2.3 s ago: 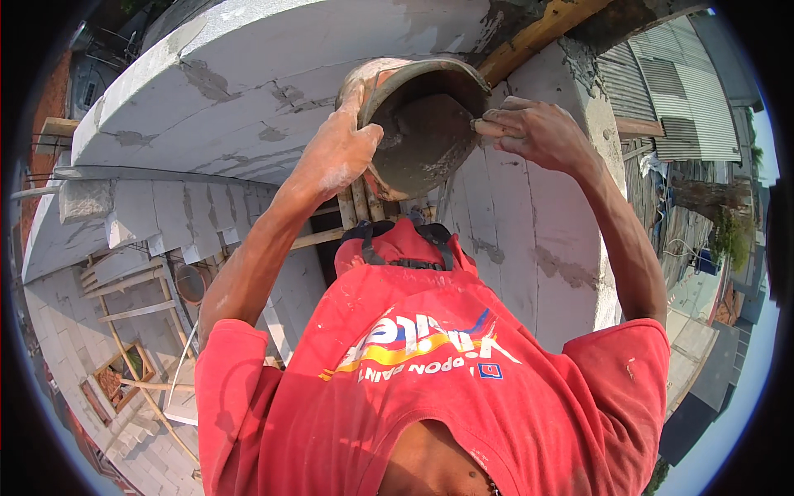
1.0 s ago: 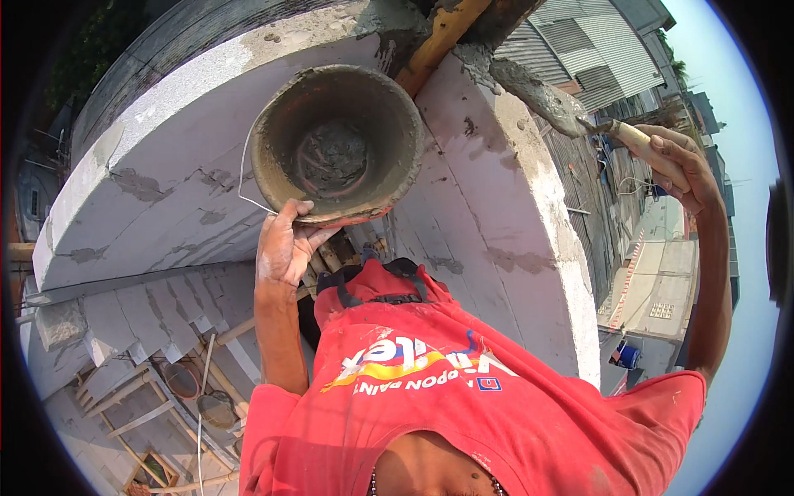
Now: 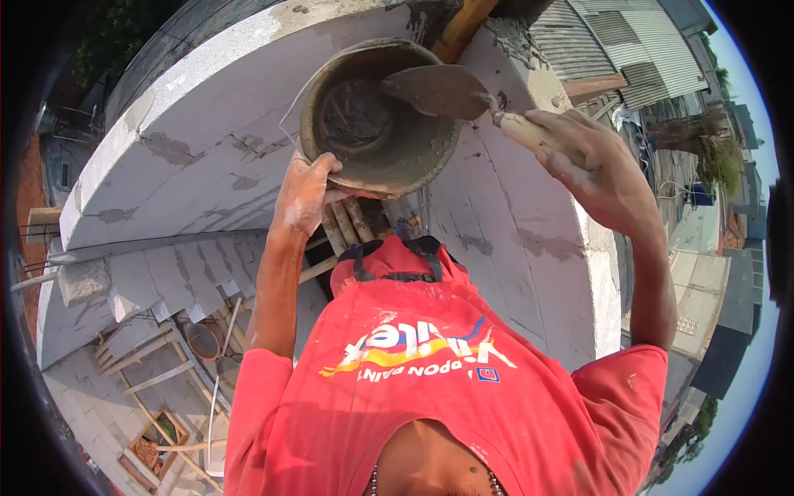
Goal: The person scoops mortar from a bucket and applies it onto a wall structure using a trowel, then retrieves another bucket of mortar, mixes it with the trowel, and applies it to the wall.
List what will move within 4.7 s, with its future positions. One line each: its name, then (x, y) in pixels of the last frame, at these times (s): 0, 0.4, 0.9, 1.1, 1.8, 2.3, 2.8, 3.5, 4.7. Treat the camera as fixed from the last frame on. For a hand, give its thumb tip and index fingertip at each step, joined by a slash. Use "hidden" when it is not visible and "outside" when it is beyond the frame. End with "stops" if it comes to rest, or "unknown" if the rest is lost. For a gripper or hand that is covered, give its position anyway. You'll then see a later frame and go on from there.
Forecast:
steel trowel with wooden handle: (478, 102) (411, 144) (421, 116) (411, 145) (447, 113) (397, 151) (377, 145) (591, 28) (547, 67)
mortar-stained reddish bucket: (378, 119) (370, 114) (371, 118) (370, 112) (389, 118) (371, 128) (368, 118) (310, 165) (299, 202)
left hand: (337, 155)/(342, 148) (332, 161)/(323, 127) (321, 162)/(311, 130) (320, 154)/(318, 132) (353, 170)/(336, 132) (323, 168)/(308, 113) (327, 163)/(325, 142) (296, 214)/(296, 203) (285, 247)/(287, 239)
right hand: (546, 154)/(536, 117) (476, 188)/(450, 150) (470, 178)/(445, 136) (467, 186)/(442, 151) (473, 146)/(480, 135) (452, 165)/(444, 154) (441, 173)/(425, 167) (657, 32)/(652, 44) (547, 86)/(561, 68)

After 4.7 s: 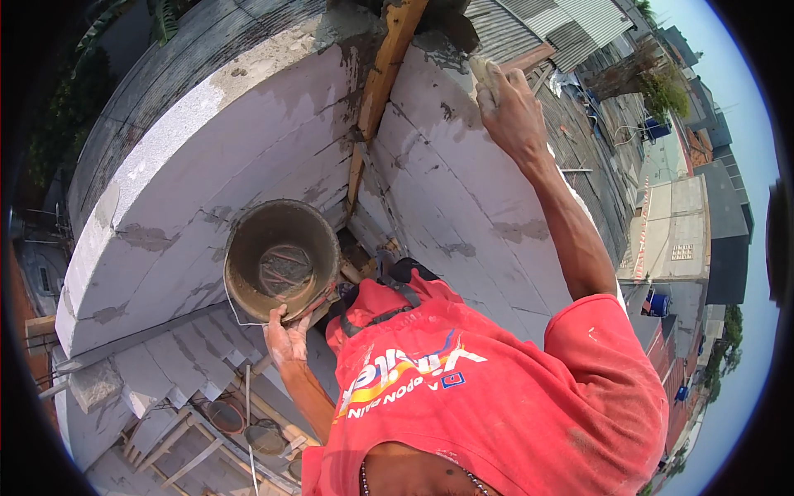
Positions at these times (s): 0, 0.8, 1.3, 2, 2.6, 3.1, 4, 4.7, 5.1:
steel trowel with wooden handle: (478, 68) (480, 56) (491, 60) (603, 300) (545, 399) (396, 459) (373, 397) (384, 366) (391, 357)
mortar-stained reddish bucket: (282, 260) (319, 238) (374, 241) (476, 322) (471, 390) (499, 384) (467, 398) (457, 395) (416, 412)
dark grey plastic bucket: hidden hidden (455, 403) (455, 403) (455, 403) (455, 403) (455, 403) (455, 403) (411, 413)
left hand: (281, 307)/(281, 299) (306, 280)/(309, 274) (355, 270)/(358, 271) (453, 318)/(450, 321) (467, 363)/(464, 363) (495, 363)/(492, 361) (468, 383)/(461, 383) (452, 380)/(449, 379) (430, 400)/(429, 394)
right hand: (482, 86)/(490, 64) (476, 80)/(482, 60) (473, 106)/(482, 84) (566, 340)/(554, 330) (520, 393)/(509, 398) (400, 439)/(388, 435) (398, 388)/(387, 376) (420, 369)/(412, 352) (427, 362)/(424, 343)

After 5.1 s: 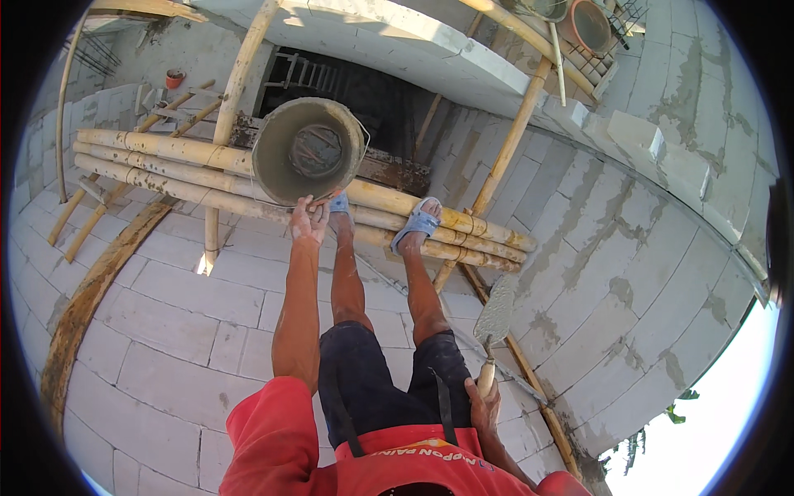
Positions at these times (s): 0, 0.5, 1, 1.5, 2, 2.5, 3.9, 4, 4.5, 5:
steel trowel with wooden handle: (493, 332) (519, 371) (525, 441) outside outside outside outside outside outside outside
mortar-stained reddish bucket: (308, 151) (594, 127) hidden hidden hidden hidden hidden hidden hidden hidden
dark grey plastic bucket: (318, 149) (592, 134) hidden hidden hidden hidden hidden hidden hidden hidden
left hand: (303, 194)/(305, 193) (597, 449)/(577, 395) unknown
right hand: (468, 381)/(476, 384) (490, 403)/(488, 404) (496, 456)/(498, 463) outside outside outside outside outside outside outside

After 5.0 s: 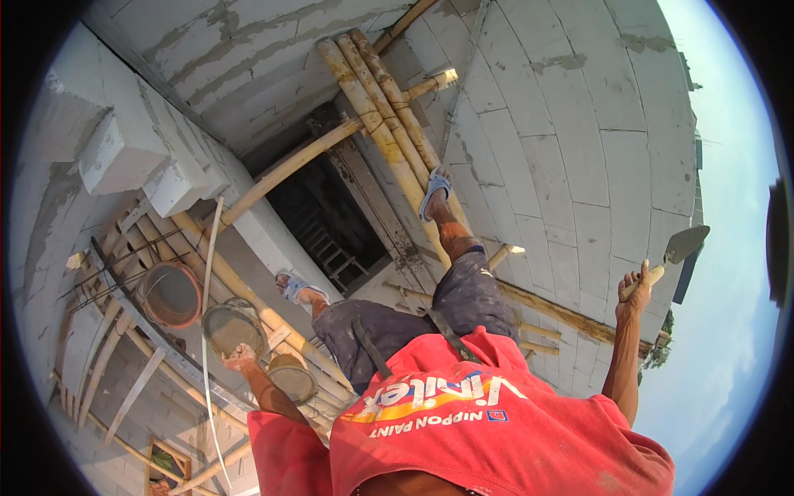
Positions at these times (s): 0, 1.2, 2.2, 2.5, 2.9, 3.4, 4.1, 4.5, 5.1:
steel trowel with wooden handle: (674, 254) (697, 79) (691, 101) (688, 103) (693, 102) (661, 8) hidden hidden hidden
bucket full of wet mortar: (233, 330) (630, 72) hidden hidden hidden hidden hidden hidden hidden
left hand: (219, 352)/(228, 351) (628, 20)/(630, 46) unknown
right hand: (647, 261)/(640, 271) (693, 98)/(680, 98) (686, 110)/(676, 113) (681, 114)/(673, 118) (687, 111)/(677, 114) (678, 39)/(679, 29) outside unknown

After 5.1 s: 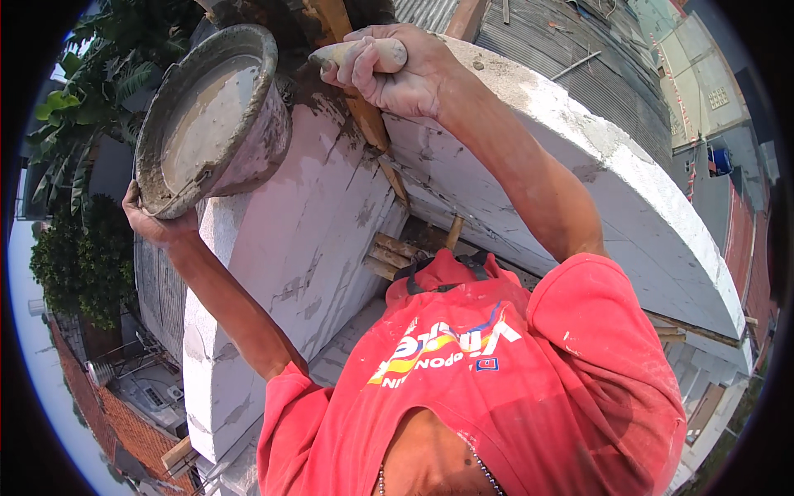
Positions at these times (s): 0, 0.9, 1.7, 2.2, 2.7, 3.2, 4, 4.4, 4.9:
steel trowel with wooden handle: (329, 58) outside outside (234, 38) (258, 85) (220, 107) outside outside outside
bucket full of wet mortar: (213, 122) (211, 127) (218, 124) (224, 116) (217, 125) (218, 128) (226, 129) (222, 134) (228, 131)
left hand: (132, 187)/(142, 159) (134, 193)/(145, 164) (140, 188)/(146, 166) (142, 182)/(147, 166) (136, 182)/(144, 163) (143, 198)/(149, 175) (145, 201)/(151, 176) (144, 215)/(149, 190) (149, 214)/(151, 192)
right hand: (351, 40)/(328, 57) (426, 45)/(472, 15) outside (305, 43)/(295, 15) (274, 76)/(301, 49) (236, 68)/(264, 42) outside outside outside

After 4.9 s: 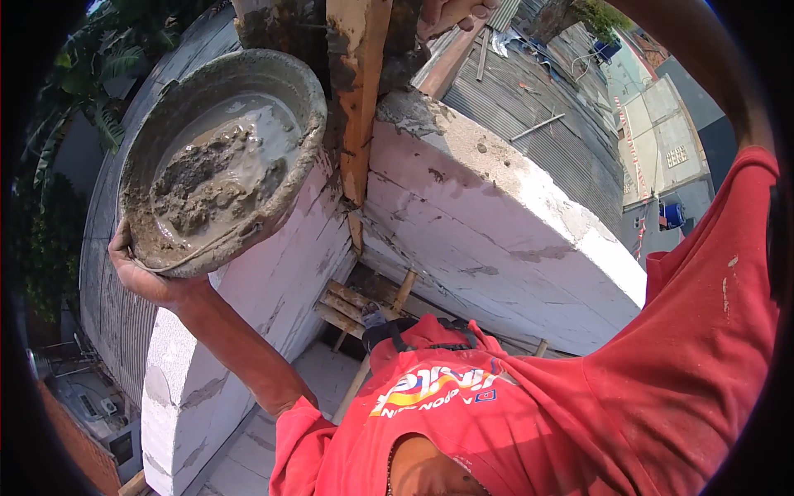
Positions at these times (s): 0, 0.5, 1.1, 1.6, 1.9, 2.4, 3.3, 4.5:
steel trowel with wooden handle: (416, 43) (540, 24) (266, 104) (254, 95) (246, 89) (232, 78) (532, 85) hidden
bucket full of wet mortar: (223, 161) (221, 154) (241, 163) (265, 222) (263, 220) (229, 174) (233, 179) (216, 177)
left hand: (122, 235)/(127, 208) (118, 214)/(127, 194) (125, 199)/(134, 180) (108, 202)/(122, 172) (100, 212)/(115, 172) (126, 236)/(133, 216) (129, 247)/(129, 229) (110, 258)/(106, 239)
right hand: (589, 61)/(585, 59) (633, 125)/(610, 96) (307, 85)/(293, 72) (319, 117)/(321, 109) (326, 94)/(316, 83) (324, 42)/(315, 41) (618, 75)/(619, 80) (502, 127)/(511, 102)

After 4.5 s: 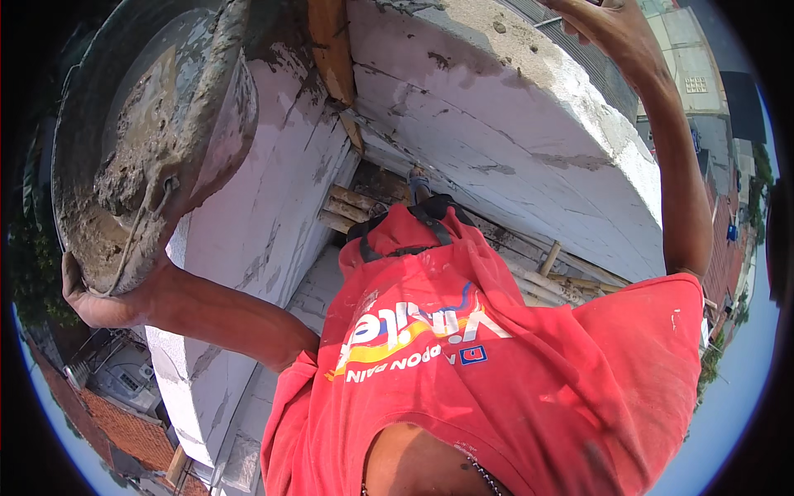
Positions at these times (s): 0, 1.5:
bucket full of wet mortar: (155, 136) (112, 298)
left hand: (75, 289)/(69, 268) (76, 311)/(77, 298)
right hand: outside (617, 75)/(602, 90)

